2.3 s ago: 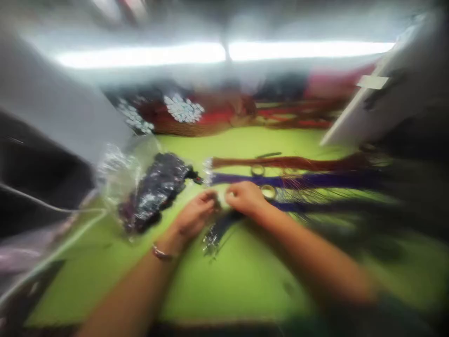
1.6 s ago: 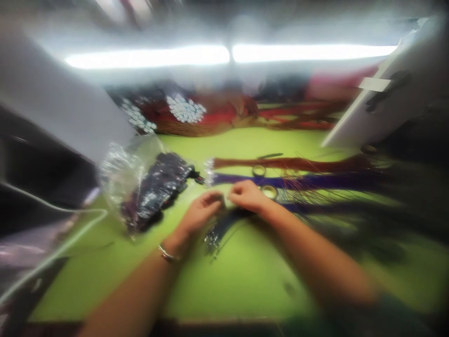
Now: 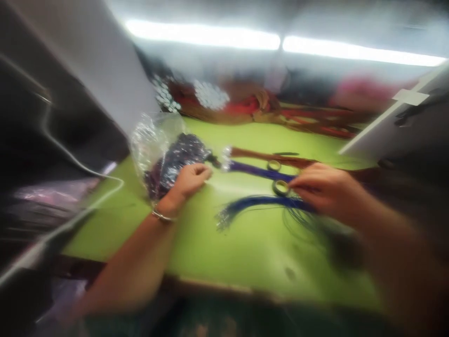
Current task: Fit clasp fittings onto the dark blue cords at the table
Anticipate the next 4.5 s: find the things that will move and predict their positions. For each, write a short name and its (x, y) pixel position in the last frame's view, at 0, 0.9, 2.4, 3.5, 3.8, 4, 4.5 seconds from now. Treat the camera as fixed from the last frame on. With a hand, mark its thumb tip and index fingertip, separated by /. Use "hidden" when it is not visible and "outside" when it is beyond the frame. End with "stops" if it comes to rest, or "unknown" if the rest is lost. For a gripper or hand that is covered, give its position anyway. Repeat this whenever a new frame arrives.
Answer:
small black clasp fitting: hidden (204, 166) (234, 185) stops
left hand: (211, 171)/(212, 175) (202, 169)/(207, 167) (235, 183)/(237, 177) (241, 190)/(241, 182) stops
right hand: (294, 190)/(287, 190) (234, 201)/(233, 203) (242, 190)/(244, 196) (243, 192)/(242, 196) (245, 182)/(241, 186) (244, 169)/(243, 169) (233, 168)/(232, 168)

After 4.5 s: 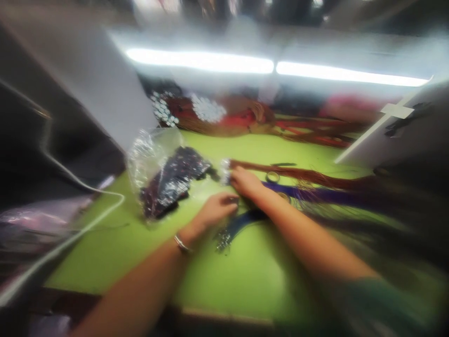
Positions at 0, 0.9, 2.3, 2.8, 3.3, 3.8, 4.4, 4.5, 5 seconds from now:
right hand: (233, 181)/(232, 180) (245, 201)/(244, 205) (250, 181)/(247, 186) (245, 165)/(247, 166) (234, 161)/(235, 162) (267, 151)/(266, 159) (250, 194)/(248, 198) (250, 195)/(249, 199) (253, 197)/(252, 202)

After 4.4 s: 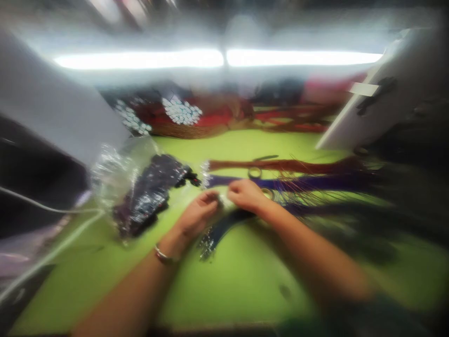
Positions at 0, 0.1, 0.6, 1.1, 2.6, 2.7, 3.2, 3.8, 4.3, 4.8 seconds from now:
small black clasp fitting: (219, 198) (220, 199) (222, 200) (224, 202) (225, 202) (225, 202) (287, 164) hidden hidden hidden
left hand: (219, 203)/(219, 192) (220, 203)/(220, 193) (223, 206)/(223, 195) (225, 208)/(225, 197) (226, 207)/(227, 198) (226, 207)/(227, 198) (229, 215)/(230, 194) (191, 190)/(194, 186) (177, 187)/(180, 183) (198, 183)/(203, 182)
right hand: (230, 195)/(229, 199) (230, 196)/(230, 200) (233, 198)/(233, 202) (233, 199)/(234, 203) (230, 201)/(230, 205) (230, 201)/(231, 205) (297, 172)/(291, 174) (289, 201)/(281, 199) (214, 222)/(210, 221) (217, 199)/(215, 205)

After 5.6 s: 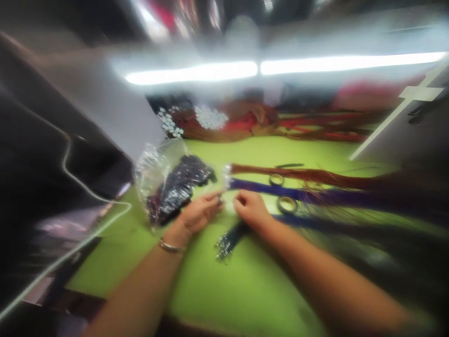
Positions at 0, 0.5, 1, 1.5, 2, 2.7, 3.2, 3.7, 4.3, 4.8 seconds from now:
small black clasp fitting: (220, 198) (224, 202) (225, 203) (226, 207) (227, 207) (229, 205) (228, 205) (227, 201) (232, 204) (231, 203)
left hand: (222, 201)/(226, 191) (226, 202)/(231, 195) (226, 201)/(229, 203) (228, 204)/(225, 209) (229, 204)/(230, 206) (232, 206)/(233, 202) (232, 205)/(225, 186) (231, 203)/(230, 196) (233, 206)/(234, 198) (232, 207)/(233, 197)
right hand: (237, 202)/(237, 207) (234, 205)/(236, 210) (236, 203)/(234, 209) (232, 205)/(232, 211) (234, 209)/(237, 216) (256, 186)/(255, 188) (255, 191)/(253, 193) (240, 194)/(237, 198) (240, 209)/(239, 211) (244, 208)/(243, 214)

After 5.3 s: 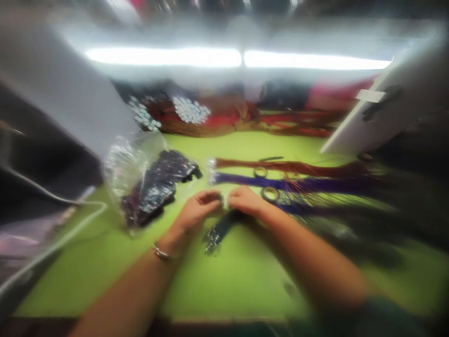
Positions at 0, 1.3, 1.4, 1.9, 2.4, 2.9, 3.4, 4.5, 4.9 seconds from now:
left hand: (221, 202)/(221, 193) (224, 204)/(219, 196) (224, 202)/(220, 194) (220, 199)/(218, 193) (220, 199)/(218, 193) (224, 202)/(217, 180) (222, 200)/(224, 192) (226, 205)/(226, 196) (227, 203)/(226, 192)
right hand: (230, 202)/(234, 207) (227, 198)/(228, 203) (227, 198)/(229, 202) (232, 163)/(233, 163) (235, 159)/(234, 162) (223, 187)/(223, 194) (231, 196)/(232, 199) stops

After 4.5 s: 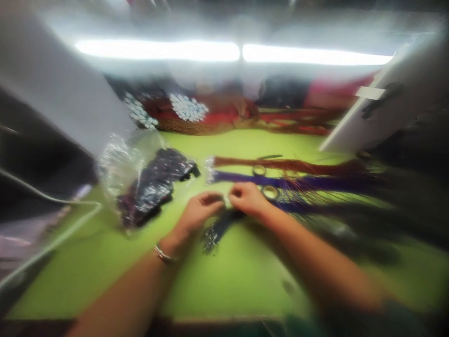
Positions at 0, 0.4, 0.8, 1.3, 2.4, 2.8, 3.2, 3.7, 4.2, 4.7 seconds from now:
small black clasp fitting: (222, 198) (226, 198) (330, 187) hidden hidden hidden hidden hidden hidden hidden
small black clasp fitting: hidden hidden hidden hidden hidden (196, 182) (212, 191) (214, 193) (215, 194) (216, 197)
left hand: (224, 204)/(224, 195) (225, 202)/(225, 191) (229, 224)/(232, 193) (228, 208)/(237, 208) (200, 182)/(206, 179) (200, 179)/(203, 184) (211, 192)/(214, 187) (214, 195)/(217, 187) (215, 196)/(218, 189) (218, 197)/(220, 191)
right hand: (232, 197)/(229, 199) (231, 195)/(229, 198) (338, 192)/(333, 193) (300, 189)/(286, 182) (215, 207)/(212, 212) (228, 191)/(226, 196) (228, 193)/(227, 198) (228, 192)/(227, 198) (228, 193)/(227, 198) (228, 195)/(227, 202)

